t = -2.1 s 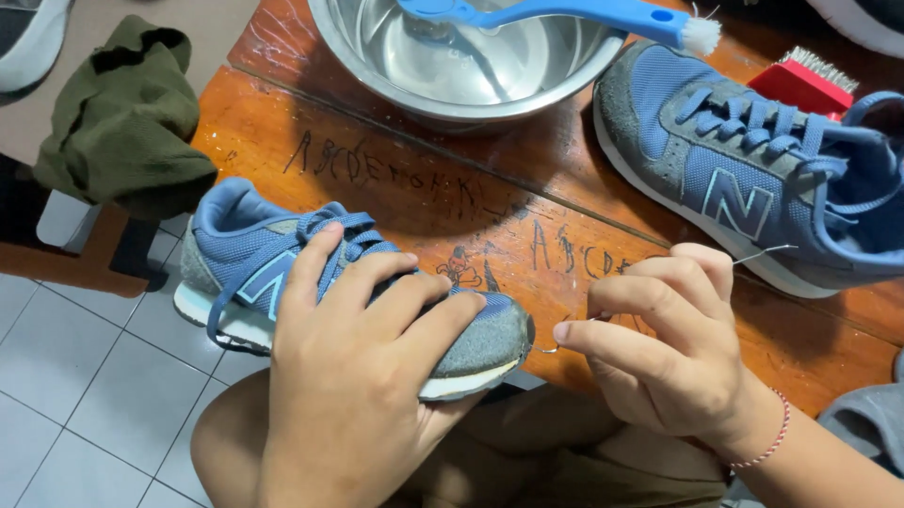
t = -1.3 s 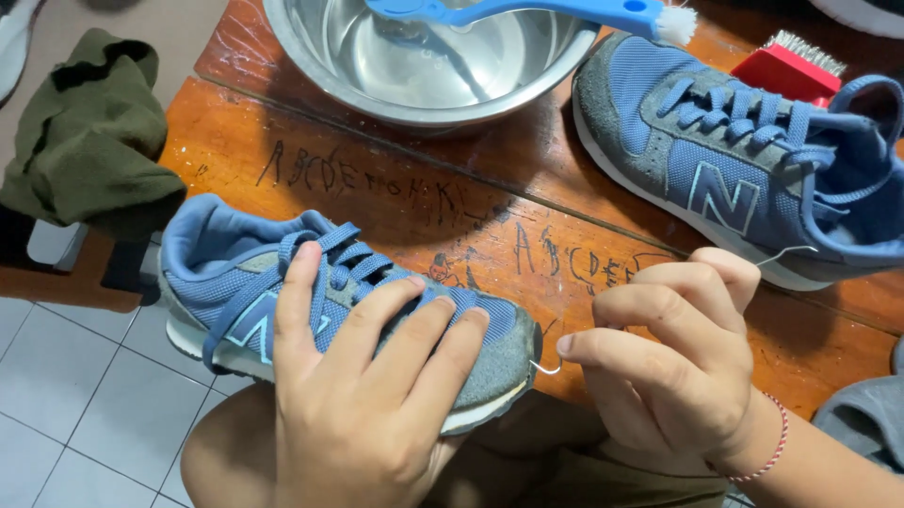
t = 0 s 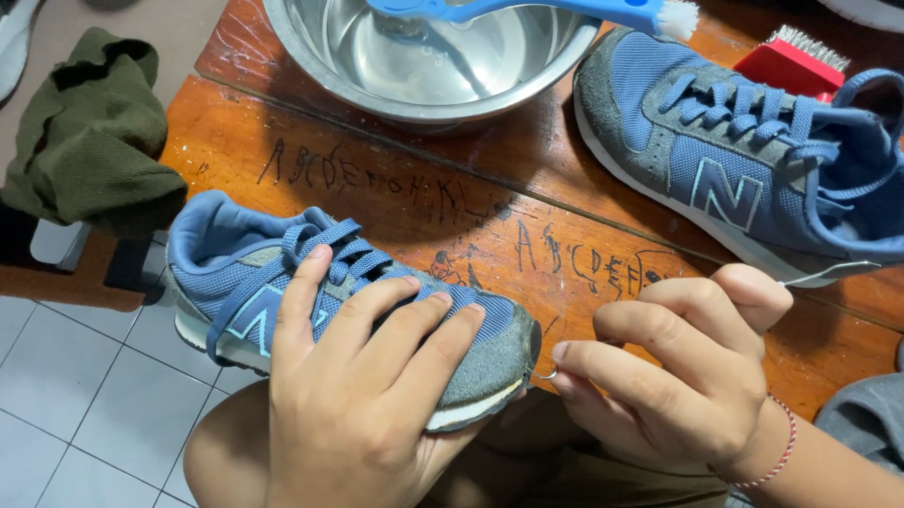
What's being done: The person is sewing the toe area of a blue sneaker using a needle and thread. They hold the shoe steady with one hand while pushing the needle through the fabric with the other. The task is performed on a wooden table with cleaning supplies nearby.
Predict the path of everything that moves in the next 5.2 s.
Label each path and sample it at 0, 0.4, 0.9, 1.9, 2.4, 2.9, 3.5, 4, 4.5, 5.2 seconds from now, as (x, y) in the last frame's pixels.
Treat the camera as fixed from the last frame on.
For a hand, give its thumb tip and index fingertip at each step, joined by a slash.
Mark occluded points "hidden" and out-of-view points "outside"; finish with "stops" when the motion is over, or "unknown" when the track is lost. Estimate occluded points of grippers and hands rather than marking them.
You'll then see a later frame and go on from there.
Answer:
right hand: (565, 374)/(565, 356) (562, 374)/(561, 354) (558, 390)/(555, 361) (551, 379)/(565, 359) (554, 377)/(566, 357) (559, 371)/(568, 354) stops

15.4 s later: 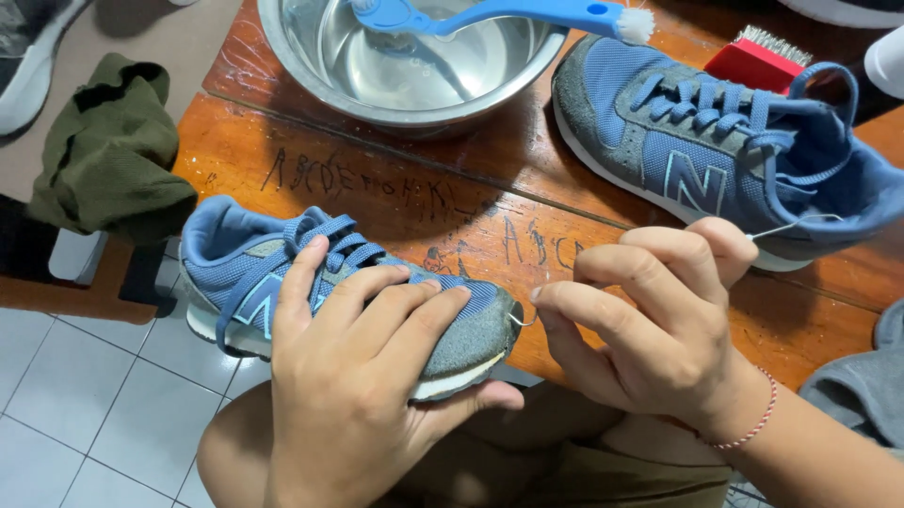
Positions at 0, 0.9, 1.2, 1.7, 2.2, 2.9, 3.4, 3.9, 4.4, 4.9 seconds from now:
blue and grey sneaker: (343, 298) (392, 324) (397, 335) (401, 336) (399, 316) (364, 301) (349, 306) stops
thin metal hooked needle tool: (667, 264) (679, 274) (672, 261) (685, 244) (735, 225) (701, 266) (675, 292) (701, 304) (679, 287) (678, 290)
left hand: (525, 392)/(461, 301) (456, 299)/(467, 319) (509, 332)/(496, 292) (537, 290)/(504, 296) (486, 249)/(490, 264) (533, 364)/(502, 312) (526, 371)/(496, 311) stops
right hand: (544, 292)/(547, 298) (586, 286)/(575, 287) (584, 281)/(566, 283) (601, 271)/(587, 269) (650, 233)/(636, 235) (571, 308)/(566, 286) (551, 358)/(557, 334) (547, 347)/(559, 332) (556, 348)/(562, 324) (548, 354)/(553, 336)

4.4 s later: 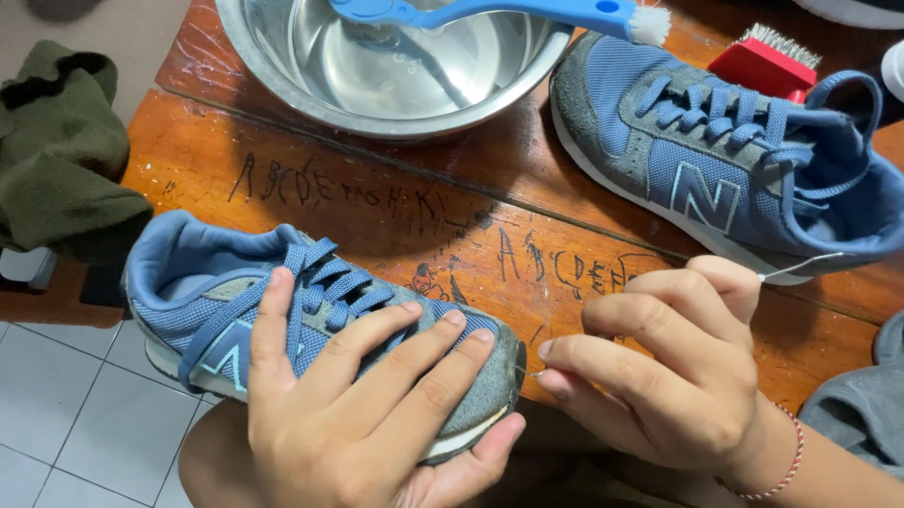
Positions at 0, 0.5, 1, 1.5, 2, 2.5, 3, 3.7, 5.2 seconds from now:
thin metal hooked needle tool: (678, 312) (676, 314) (673, 315) (685, 320) (688, 319) (710, 335) (713, 332) (710, 343) (709, 344)
right hand: (547, 378)/(553, 348) (537, 383)/(543, 362) (555, 376)/(539, 360) (543, 388)/(543, 362) (538, 384)/(541, 360) (537, 382)/(543, 361) (543, 385)/(546, 362) (536, 387)/(538, 366) (536, 386)/(535, 368)

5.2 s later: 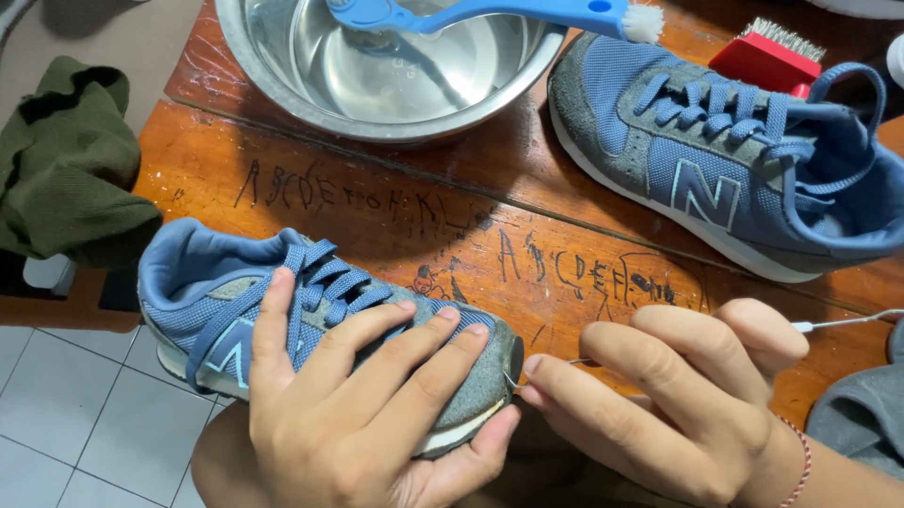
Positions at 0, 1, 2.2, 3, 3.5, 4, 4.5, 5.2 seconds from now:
blue and grey sneaker: (325, 336) (326, 342) (329, 338) (332, 336) (329, 335) (329, 337) (337, 349) (333, 291)
thin metal hooked needle tool: (710, 341) (726, 321) (717, 329) (712, 325) (705, 319) (710, 305) (807, 267) (701, 264)
left hand: (506, 398)/(482, 336) (518, 397)/(483, 334) (512, 402)/(486, 337) (512, 395)/(487, 339) (513, 396)/(484, 335) (507, 382)/(484, 339) (497, 363)/(482, 288) (505, 344)/(498, 232)
right hand: (538, 385)/(537, 367) (544, 356)/(555, 340) (548, 373)/(552, 356) (542, 381)/(553, 358) (543, 385)/(555, 357) (546, 346)/(553, 333) (620, 285)/(626, 273) (570, 294)/(564, 287)

